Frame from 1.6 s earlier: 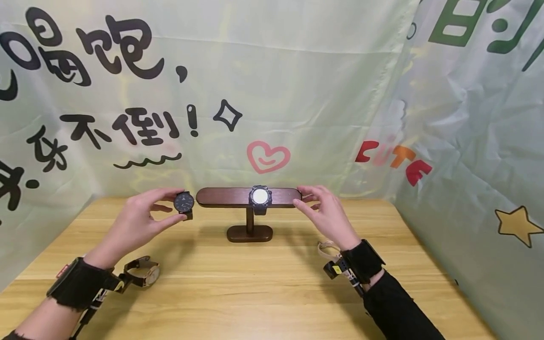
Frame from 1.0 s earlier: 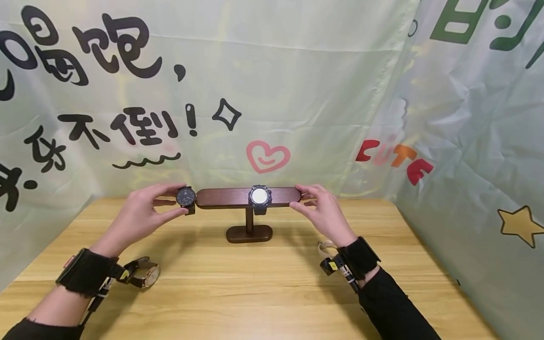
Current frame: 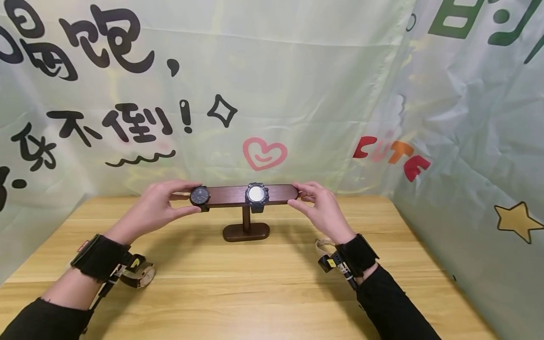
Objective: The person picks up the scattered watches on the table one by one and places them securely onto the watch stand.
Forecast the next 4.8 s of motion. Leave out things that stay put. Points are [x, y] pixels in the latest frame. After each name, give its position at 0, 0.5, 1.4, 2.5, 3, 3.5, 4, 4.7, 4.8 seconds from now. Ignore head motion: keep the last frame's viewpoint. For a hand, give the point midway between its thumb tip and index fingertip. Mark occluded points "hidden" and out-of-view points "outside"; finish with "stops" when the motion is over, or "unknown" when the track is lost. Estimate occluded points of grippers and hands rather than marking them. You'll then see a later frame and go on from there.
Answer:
black watch with dark dial: [200, 196] [209, 195] [226, 194] [234, 194] stops
left hand: [203, 197] [213, 198] [231, 196] [238, 196] [237, 196] [222, 198] [201, 202] [166, 241] [163, 248]

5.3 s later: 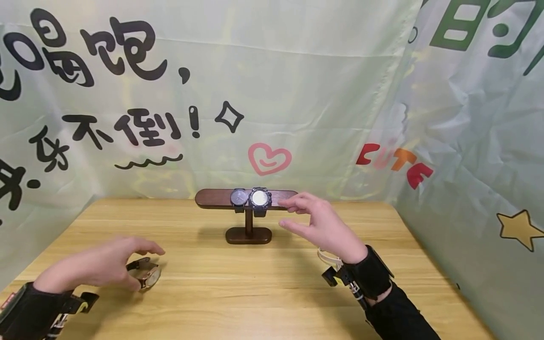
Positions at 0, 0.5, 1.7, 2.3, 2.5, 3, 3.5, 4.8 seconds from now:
rose-gold watch with dark strap: [148, 276] [148, 276] [148, 275] [148, 276] [150, 277] [154, 276] [164, 269] [188, 250]
left hand: [153, 274] [152, 282] [152, 281] [147, 281] [150, 282] [156, 282] [169, 275] [193, 253]
right hand: [284, 216] [273, 236] [269, 248] [269, 249] [268, 249] stops

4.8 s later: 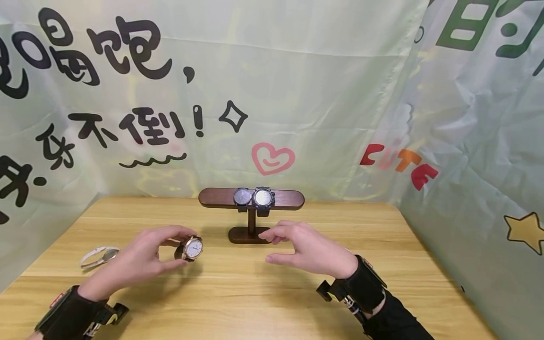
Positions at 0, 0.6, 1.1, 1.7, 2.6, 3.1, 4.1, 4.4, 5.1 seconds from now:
rose-gold watch with dark strap: [191, 248] [207, 248] [217, 243] [230, 241] [255, 231] [262, 230] [268, 228] [278, 221] [303, 209]
left hand: [196, 252] [211, 253] [221, 248] [233, 246] [255, 238] [261, 239] [257, 232] [235, 210] [216, 197]
right hand: [268, 252] [267, 250] [267, 249] [266, 246] [264, 237] [265, 235] [273, 233] [282, 225] [307, 213]

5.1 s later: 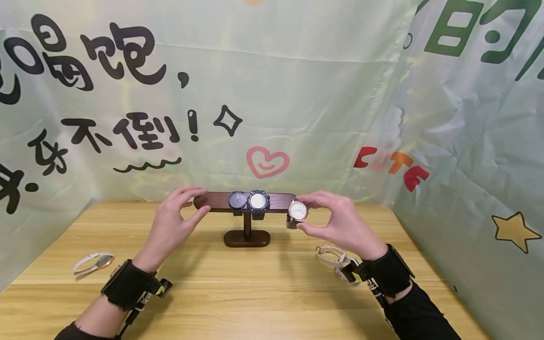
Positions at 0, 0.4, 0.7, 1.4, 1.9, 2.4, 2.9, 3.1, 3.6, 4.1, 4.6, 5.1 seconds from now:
rose-gold watch with dark strap: [298, 212] [307, 208] [311, 205] [300, 201] [294, 201] [288, 201] [280, 201] stops
right hand: [302, 215] [311, 211] [315, 208] [305, 203] [299, 203] [293, 204] [285, 204] [283, 203] [282, 203] [282, 203] [284, 204] [299, 206]

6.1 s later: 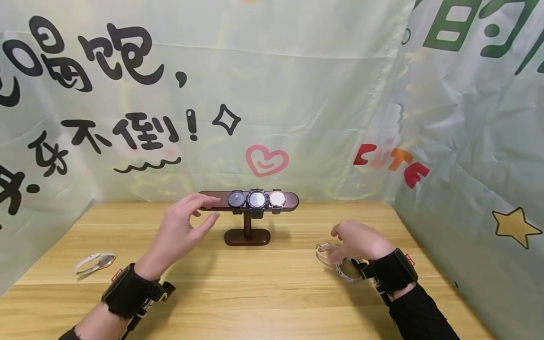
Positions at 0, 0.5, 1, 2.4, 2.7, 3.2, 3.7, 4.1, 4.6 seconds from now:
round watch with cream strap: [329, 253] [329, 253] [328, 253] [309, 255] [299, 261] [279, 265] [265, 260] [260, 258] [254, 250]
left hand: [222, 210] [230, 218] [237, 225] [250, 242] [253, 246] [256, 253] [255, 257] [256, 258] [251, 251]
right hand: [334, 252] [336, 260] [337, 262] [318, 263] [308, 266] [287, 267] [273, 264] [266, 261] [263, 254]

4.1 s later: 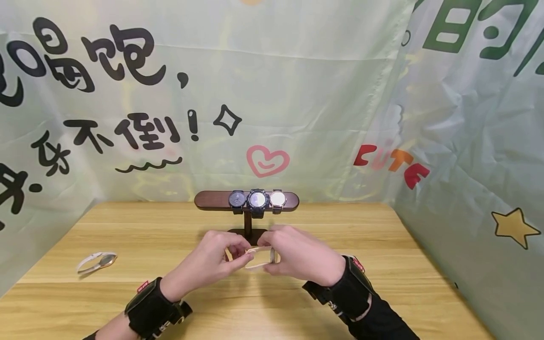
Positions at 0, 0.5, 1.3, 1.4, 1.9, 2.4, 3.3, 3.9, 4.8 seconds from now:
round watch with cream strap: [261, 257] [255, 250] [252, 237] [252, 236] [252, 235] [253, 233] [249, 229] [246, 227] [242, 226]
left hand: [256, 258] [252, 250] [245, 237] [245, 237] [246, 233] [253, 236] [250, 232] stops
right hand: [267, 260] [263, 254] [259, 240] [258, 240] [257, 239] [255, 236] [252, 230] [250, 229] [248, 228]

